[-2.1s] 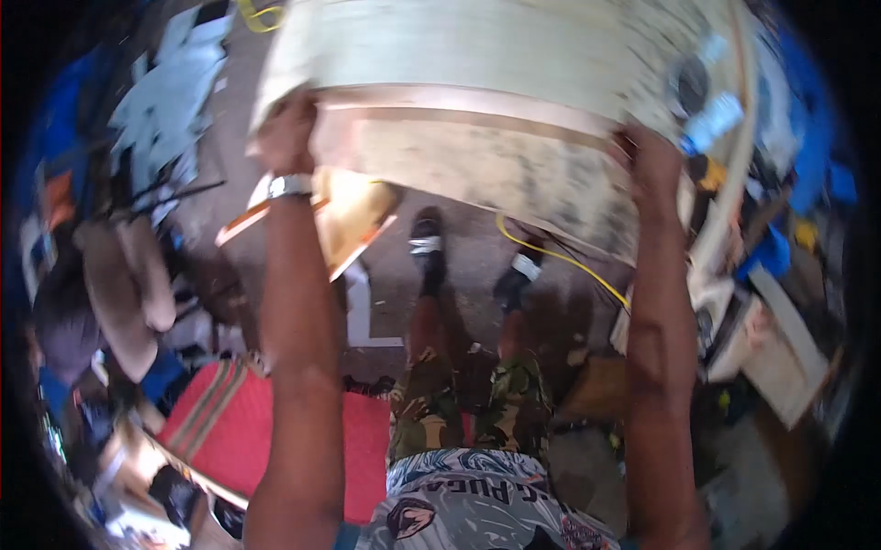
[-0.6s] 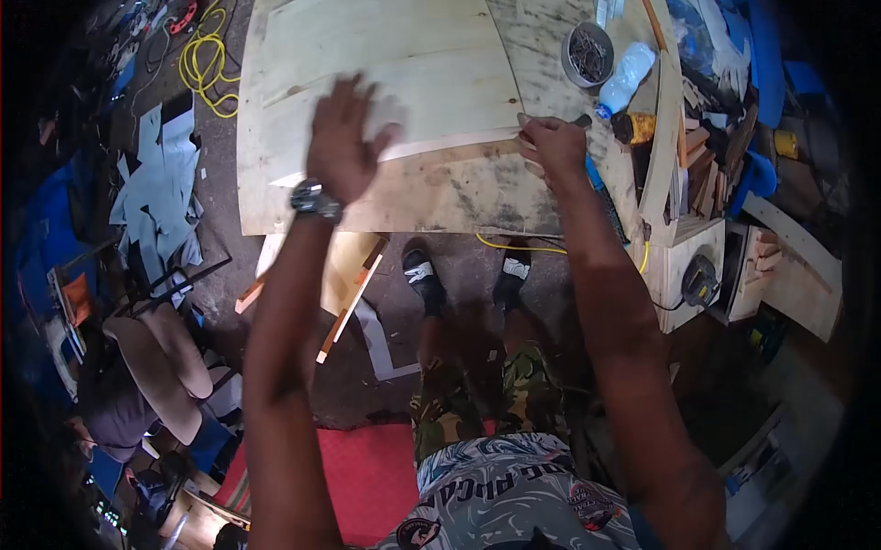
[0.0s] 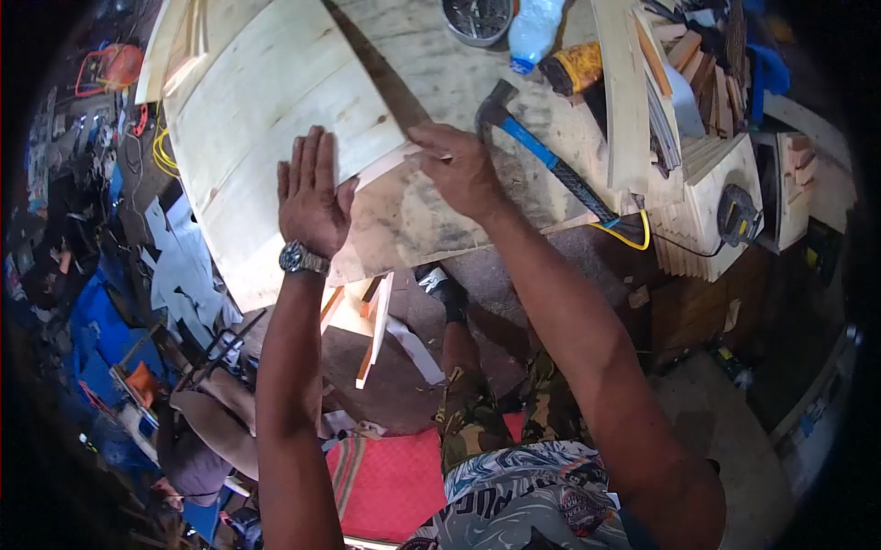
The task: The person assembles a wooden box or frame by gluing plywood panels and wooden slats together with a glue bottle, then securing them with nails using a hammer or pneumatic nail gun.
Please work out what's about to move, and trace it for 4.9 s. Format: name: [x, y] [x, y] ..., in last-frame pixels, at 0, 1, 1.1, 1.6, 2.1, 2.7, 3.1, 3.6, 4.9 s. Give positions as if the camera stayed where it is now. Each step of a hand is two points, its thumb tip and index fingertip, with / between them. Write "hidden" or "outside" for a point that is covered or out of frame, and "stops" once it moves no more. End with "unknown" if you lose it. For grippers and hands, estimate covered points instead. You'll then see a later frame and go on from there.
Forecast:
large plywood panel: [282, 124] [310, 100] [309, 100] [304, 98] [289, 96] [275, 118] [284, 107] [279, 98] [252, 173]
curved wooden slat: [365, 176] [372, 169] [372, 169] [372, 169] [372, 169] [374, 173] [362, 196] stops
curved wooden slat: [624, 89] [624, 89] [624, 89] [624, 89] [624, 89] [624, 89] [624, 89] [644, 34] outside
blue-handled claw hammer: [541, 151] [512, 158] [510, 161] [457, 171] [467, 136] stops
yellow pneumatic nail gun: [578, 71] [578, 71] [578, 71] [578, 71] [578, 71] [578, 71] [578, 71] [578, 71] [441, 140]
right hand: [417, 159]/[414, 133] [534, 183]/[535, 161] [527, 186]/[518, 164] [479, 191]/[468, 170] [562, 197]/[565, 156] [428, 151]/[417, 125] [449, 189]/[438, 132] [649, 145]/[689, 108] [437, 143]/[479, 201]

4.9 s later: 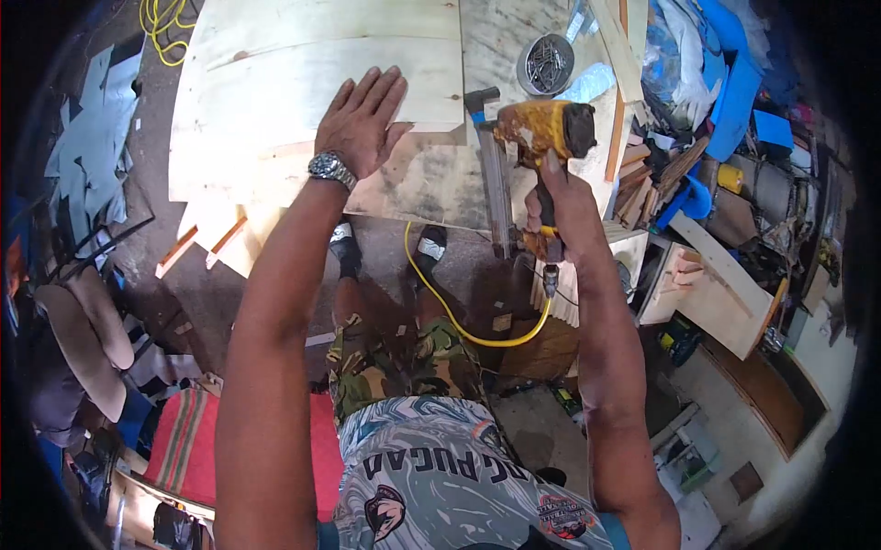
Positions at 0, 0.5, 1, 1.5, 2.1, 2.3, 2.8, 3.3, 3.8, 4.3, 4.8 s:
large plywood panel: [330, 62] [309, 79] [304, 81] [297, 80] [234, 70] [233, 44] [234, 23] [243, 43] [269, 78] [300, 73] [304, 78]
curved wooden slat: [306, 146] [306, 146] [306, 146] [306, 146] [345, 114] [349, 112] [351, 116] [354, 121] stops
yellow pneumatic nail gun: [537, 151] [497, 130] [489, 125] [508, 138] [232, 165] [181, 159] [154, 161] [166, 169] [288, 137] [447, 137] [426, 125]
left hand: [406, 121]/[401, 78] [404, 120]/[399, 78] [405, 121]/[398, 78] [404, 122]/[398, 79] [168, 137]/[178, 131] [203, 103]/[206, 103] [215, 99]/[217, 95] [215, 100]/[212, 109] [223, 120]/[220, 125] [222, 120]/[208, 141] [221, 119]/[206, 141]
right hand: [549, 156]/[535, 196] [508, 129]/[510, 173] [495, 123]/[499, 163] [516, 137]/[519, 177] [252, 156]/[291, 185] [188, 151]/[227, 170] [156, 153]/[194, 172] [179, 162]/[218, 187] [322, 124]/[351, 180] [490, 118]/[482, 171] [461, 105]/[460, 161]

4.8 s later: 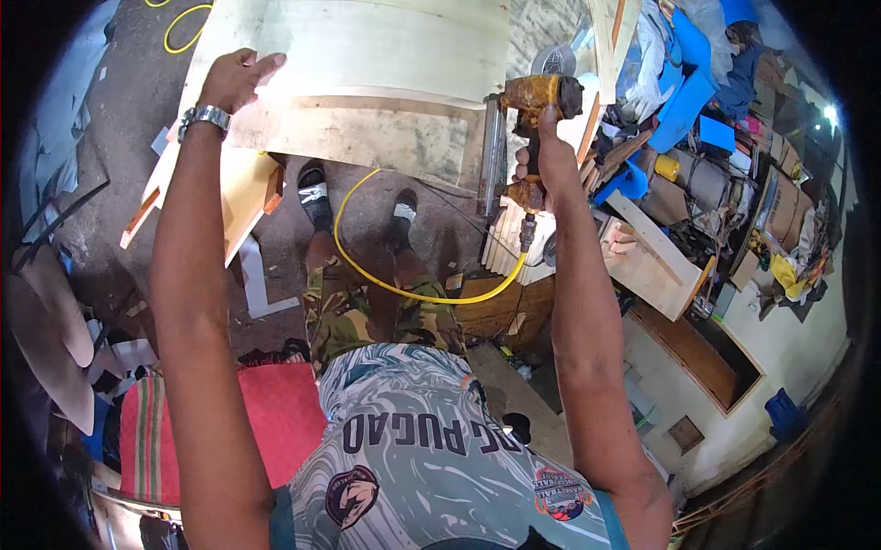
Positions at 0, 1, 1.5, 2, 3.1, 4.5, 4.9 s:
large plywood panel: [385, 39] [380, 34] [382, 25] [371, 17] outside [391, 9] [365, 5]
curved wooden slat: [379, 95] [379, 95] [379, 95] [379, 95] hidden [392, 92] [343, 125]
yellow pneumatic nail gun: [529, 117] [484, 102] [458, 90] [429, 83] [387, 71] [525, 211] [544, 182]
left hand: [284, 55]/[252, 77] [285, 60]/[260, 65] [286, 58]/[259, 58] [284, 57]/[261, 63] [272, 57]/[267, 61] outside/[269, 21] [207, 44]/[195, 29]
right hand: [547, 108]/[525, 142] [488, 90]/[469, 129] [451, 82]/[437, 123] [412, 73]/[402, 121] [346, 69]/[349, 118] [533, 251]/[540, 230] [570, 211]/[571, 193]

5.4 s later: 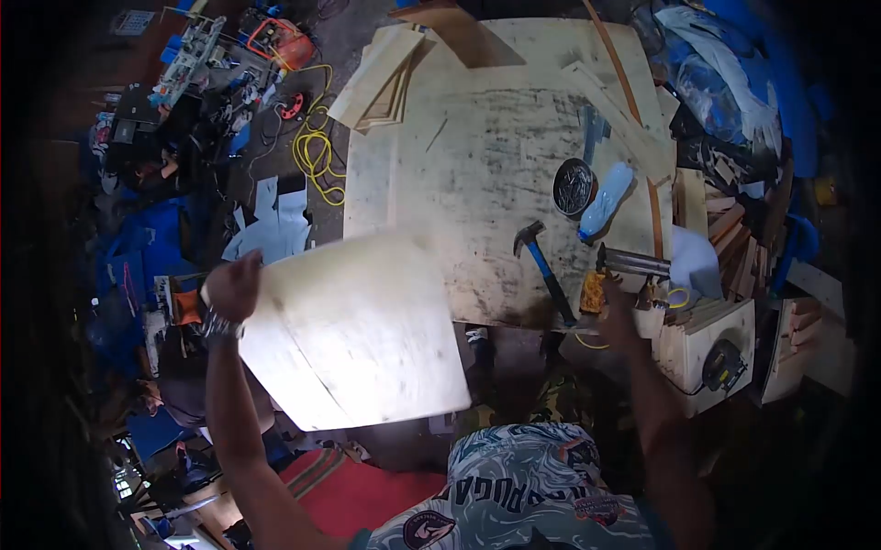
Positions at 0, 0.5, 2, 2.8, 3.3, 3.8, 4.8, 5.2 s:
large plywood panel: [351, 330] [443, 250] [445, 197] [437, 222] [447, 232] [445, 239] [432, 267] [442, 267]
curved wooden slat: [621, 120] [621, 120] [634, 255] [467, 271] [467, 272] [461, 271] [450, 270] [459, 271]
left hand: [256, 255]/[257, 265] [439, 200]/[425, 176] [361, 261]/[365, 264] [367, 269]/[369, 265] [369, 260]/[370, 266] [374, 256]/[372, 275] [378, 288]/[372, 282] [377, 290]/[376, 285]
right hand: [594, 318]/[598, 291] [471, 337]/[469, 325] [684, 373]/[673, 354] [510, 282]/[514, 269] [519, 280]/[520, 268] [517, 273]/[518, 261] [521, 271]/[527, 267] [524, 275]/[528, 267]

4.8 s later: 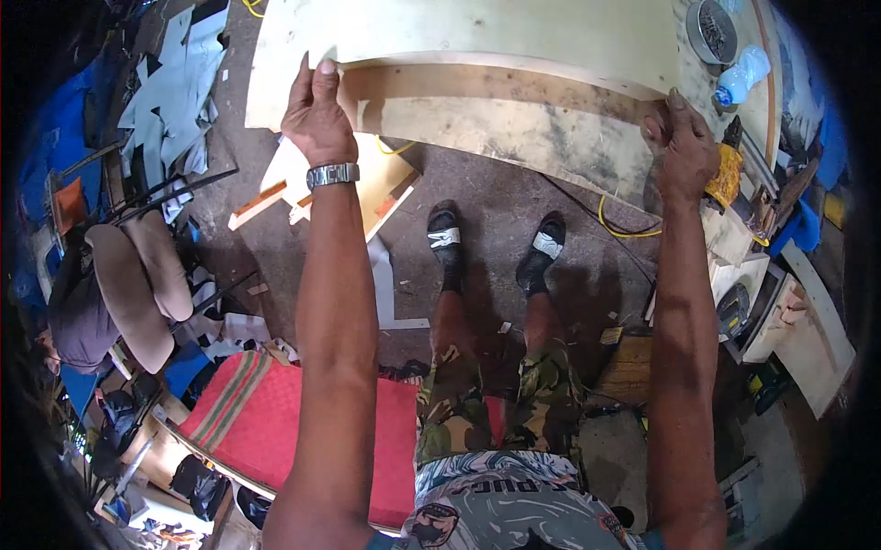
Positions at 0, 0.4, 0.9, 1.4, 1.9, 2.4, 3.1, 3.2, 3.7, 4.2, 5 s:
large plywood panel: [489, 21] [514, 26] [546, 14] [527, 14] [507, 5] outside outside outside outside outside outside
curved wooden slat: [489, 60] [516, 67] [548, 72] [545, 73] [539, 72] [559, 70] [562, 69] [563, 68] [554, 68] [560, 69] [567, 69]
left hand: [327, 65]/[312, 57] [322, 72]/[319, 66] [324, 66]/[321, 71] [315, 67]/[319, 68] [327, 72]/[325, 70] [326, 61]/[330, 65] [323, 60]/[325, 67] [324, 60]/[325, 68] [324, 58]/[320, 65] [328, 56]/[336, 63] [328, 56]/[333, 62]
right hand: [676, 98]/[669, 97] [679, 108]/[672, 98] [681, 121]/[680, 100] [686, 102]/[680, 102] [689, 104]/[680, 108] [697, 100]/[687, 105] [700, 113]/[695, 105] [699, 112]/[696, 105] [688, 109]/[687, 85] [695, 77]/[687, 107] [699, 93]/[699, 108]

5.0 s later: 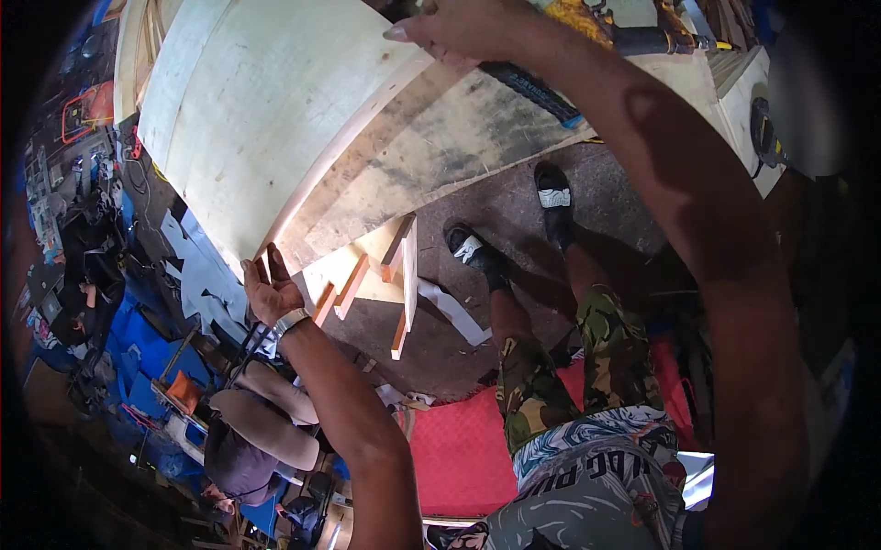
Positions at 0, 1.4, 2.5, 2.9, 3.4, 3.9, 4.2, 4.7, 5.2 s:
large plywood panel: [268, 103] [261, 136] [257, 44] [231, 102] [232, 134] [235, 163] [237, 178] [246, 188] [252, 193]
curved wooden slat: [335, 148] [318, 163] hidden hidden hidden hidden hidden hidden hidden
yellow pneumatic nail gun: [613, 27] [613, 27] [602, 34] [651, 16] [465, 12] [442, 18] [427, 27] [380, 59] [358, 86]
left hand: [242, 260]/[251, 253] [243, 235]/[217, 241] [336, 130]/[301, 79] [318, 141]/[285, 90] unknown
right hand: [409, 40]/[448, 33] [406, 49]/[420, 45] [649, 49]/[630, 12] [663, 69]/[647, 37] [416, 68]/[492, 71] [397, 76]/[466, 76] [381, 98]/[445, 82] [330, 139]/[409, 127] [320, 170]/[385, 153]

